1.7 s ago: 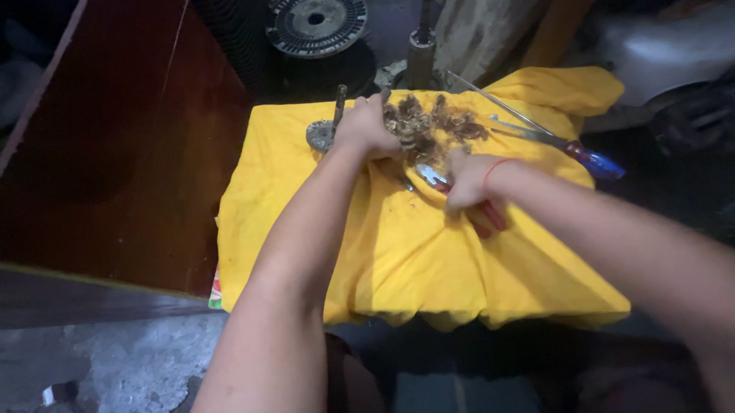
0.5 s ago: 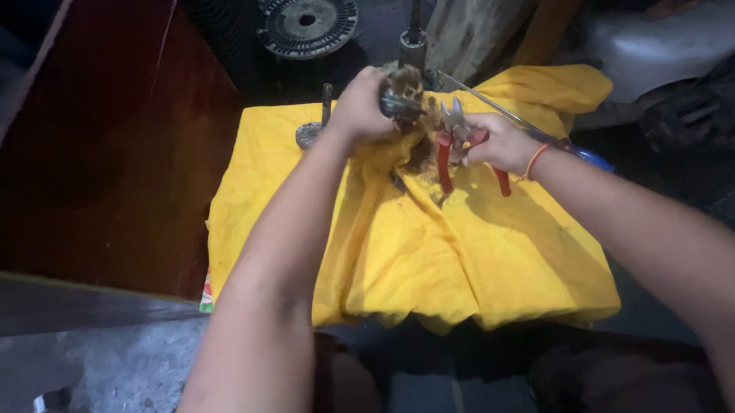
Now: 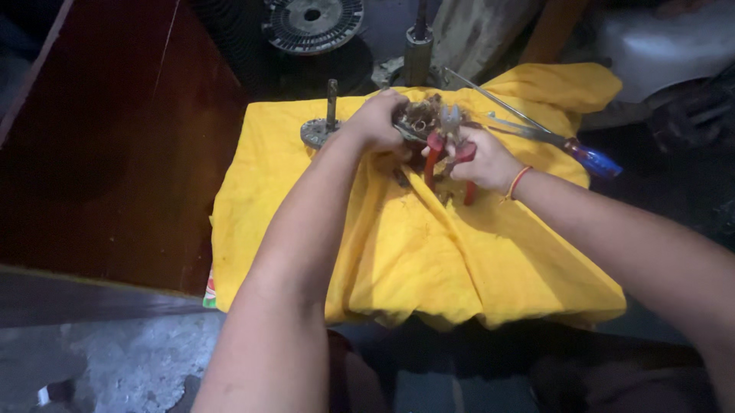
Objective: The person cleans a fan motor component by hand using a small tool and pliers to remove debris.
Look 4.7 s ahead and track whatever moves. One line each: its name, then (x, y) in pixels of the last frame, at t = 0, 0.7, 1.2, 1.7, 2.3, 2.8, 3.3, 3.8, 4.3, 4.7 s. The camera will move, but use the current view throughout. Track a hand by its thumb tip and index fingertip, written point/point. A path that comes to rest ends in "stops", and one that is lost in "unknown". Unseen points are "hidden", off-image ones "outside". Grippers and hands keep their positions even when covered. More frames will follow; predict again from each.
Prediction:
red-handled cutting pliers: (450, 149) (474, 119) (458, 136) (451, 138) (449, 146) (457, 139) (449, 135) (444, 141) (450, 141) (450, 142)
fan motor stator with copper windings: (413, 123) (406, 120) (405, 124) (404, 127) (406, 128) (411, 122) (406, 121) (401, 119) stops
left hand: (405, 155)/(408, 116) (405, 151)/(405, 120) (407, 154)/(410, 112) (406, 156)/(407, 113) (407, 156)/(407, 114) (410, 179)/(391, 102) (415, 166)/(374, 97) (423, 133)/(384, 81) (420, 130)/(390, 80) (418, 137)/(385, 88)
right hand: (452, 174)/(452, 157) (488, 131)/(476, 122) (477, 154)/(478, 151) (458, 144)/(474, 122) (459, 171)/(467, 161) (466, 157)/(470, 153) (464, 156)/(470, 157) (435, 180)/(459, 162) (454, 168)/(458, 148) (464, 157)/(463, 147)

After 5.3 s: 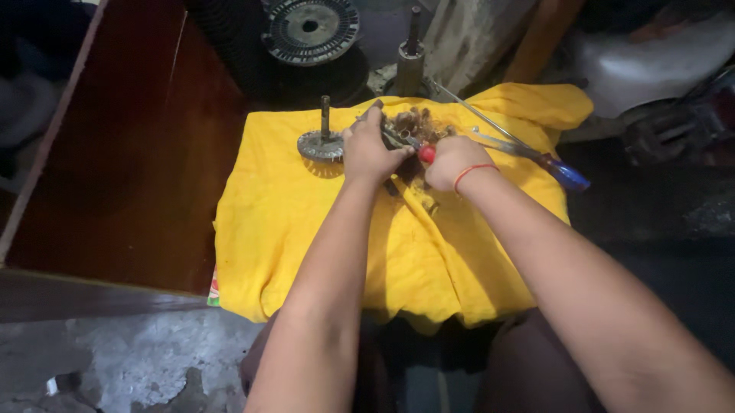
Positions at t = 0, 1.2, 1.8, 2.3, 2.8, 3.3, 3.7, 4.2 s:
right hand: (433, 173)/(443, 169) (444, 182)/(443, 174) (420, 165)/(439, 157) (420, 191)/(433, 179) (433, 180)/(432, 176) (426, 182)/(414, 178) (415, 178)/(430, 186) (431, 187)/(429, 178)

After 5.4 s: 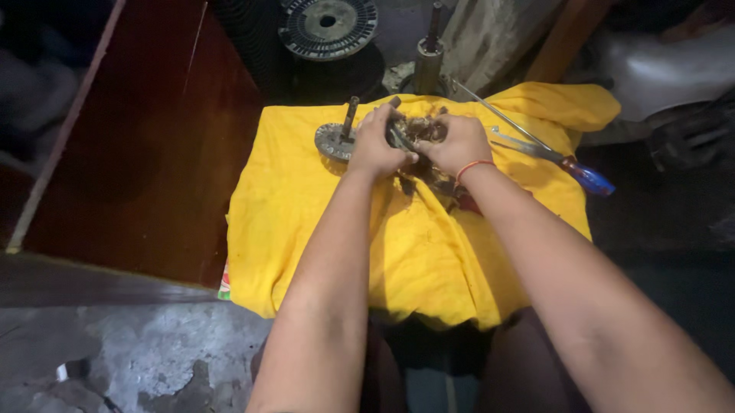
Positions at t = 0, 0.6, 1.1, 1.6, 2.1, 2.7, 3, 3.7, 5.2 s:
red-handled cutting pliers: (464, 198) (464, 198) (464, 198) (464, 198) (472, 190) (456, 162) (445, 159) stops
right hand: (416, 145)/(429, 127) (436, 133)/(437, 122) (426, 142)/(429, 128) (481, 127)/(471, 124) (479, 210)/(482, 186) (461, 185)/(446, 177) (456, 190)/(439, 178) (451, 187)/(443, 181) (426, 170)/(438, 185)

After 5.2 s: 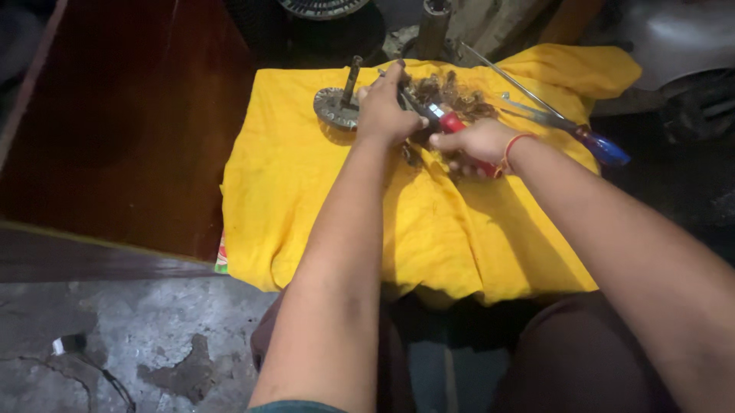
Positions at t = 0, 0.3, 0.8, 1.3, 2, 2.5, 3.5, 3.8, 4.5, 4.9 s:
red-handled cutting pliers: (455, 126) (453, 131) (469, 132) (476, 173) stops
left hand: (422, 122)/(397, 63) (421, 124)/(402, 70) (422, 124)/(398, 64) (423, 124)/(406, 75) (425, 125)/(409, 78) (424, 125)/(408, 77) (425, 126)/(407, 76) (424, 126)/(408, 76) (422, 125)/(405, 79) (426, 125)/(405, 67)
right hand: (437, 142)/(449, 158) (445, 160)/(461, 144) (464, 154)/(464, 136) (429, 114)/(440, 91) (441, 99)/(445, 99) (428, 109)/(447, 92) (453, 113)/(436, 99) (443, 130)/(436, 107) (447, 118)/(441, 107) (443, 120)/(440, 104)

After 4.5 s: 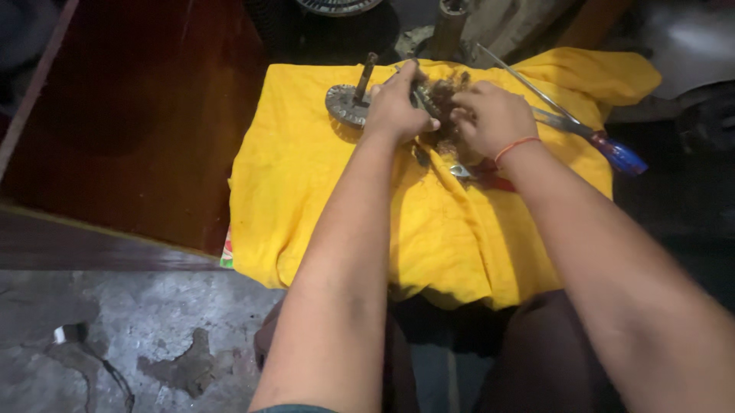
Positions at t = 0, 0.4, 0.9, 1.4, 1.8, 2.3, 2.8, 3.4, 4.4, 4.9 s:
red-handled cutting pliers: (485, 177) (485, 177) (485, 177) (491, 156) (487, 135) (479, 136) (473, 139) (471, 134) (469, 130) (480, 124)
right hand: (461, 119)/(456, 107) (457, 121)/(455, 105) (484, 169)/(479, 118) (503, 170)/(505, 142) (504, 171)/(487, 163) (487, 164)/(466, 152) (490, 164)/(465, 153) (483, 158)/(459, 148) (451, 142)/(459, 158) (498, 148)/(501, 127)

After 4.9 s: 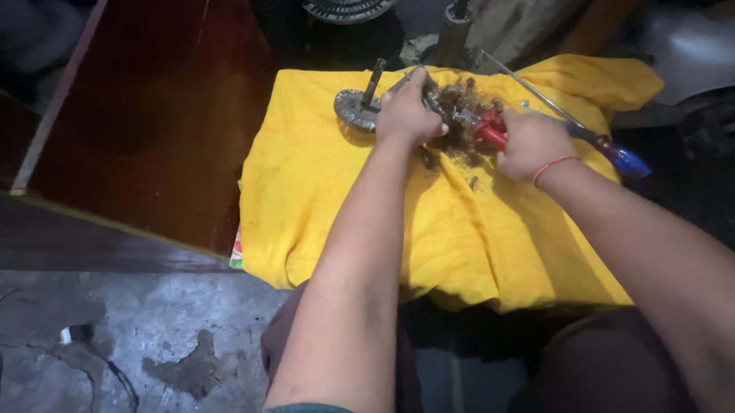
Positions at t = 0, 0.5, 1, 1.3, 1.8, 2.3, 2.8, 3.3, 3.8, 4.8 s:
red-handled cutting pliers: (488, 127) (488, 136) (479, 138) (476, 136) (516, 139) (566, 161) stops
tuft of copper wire: hidden hidden hidden hidden hidden hidden hidden hidden (468, 98) (502, 42)
left hand: (442, 130)/(428, 84) (443, 127)/(421, 68) (445, 129)/(426, 76) (445, 131)/(426, 75) (443, 129)/(428, 79) (445, 130)/(426, 71) (447, 128)/(425, 79) (447, 131)/(429, 84) (444, 124)/(430, 84) (464, 116)/(444, 73)
right hand: (505, 151)/(508, 131) (484, 155)/(482, 150) (466, 151)/(467, 157) (459, 158)/(482, 170) (523, 158)/(527, 134) (453, 116)/(467, 107) (468, 114)/(468, 106) (456, 119)/(467, 113) (466, 106)/(468, 96) (515, 42)/(512, 31)

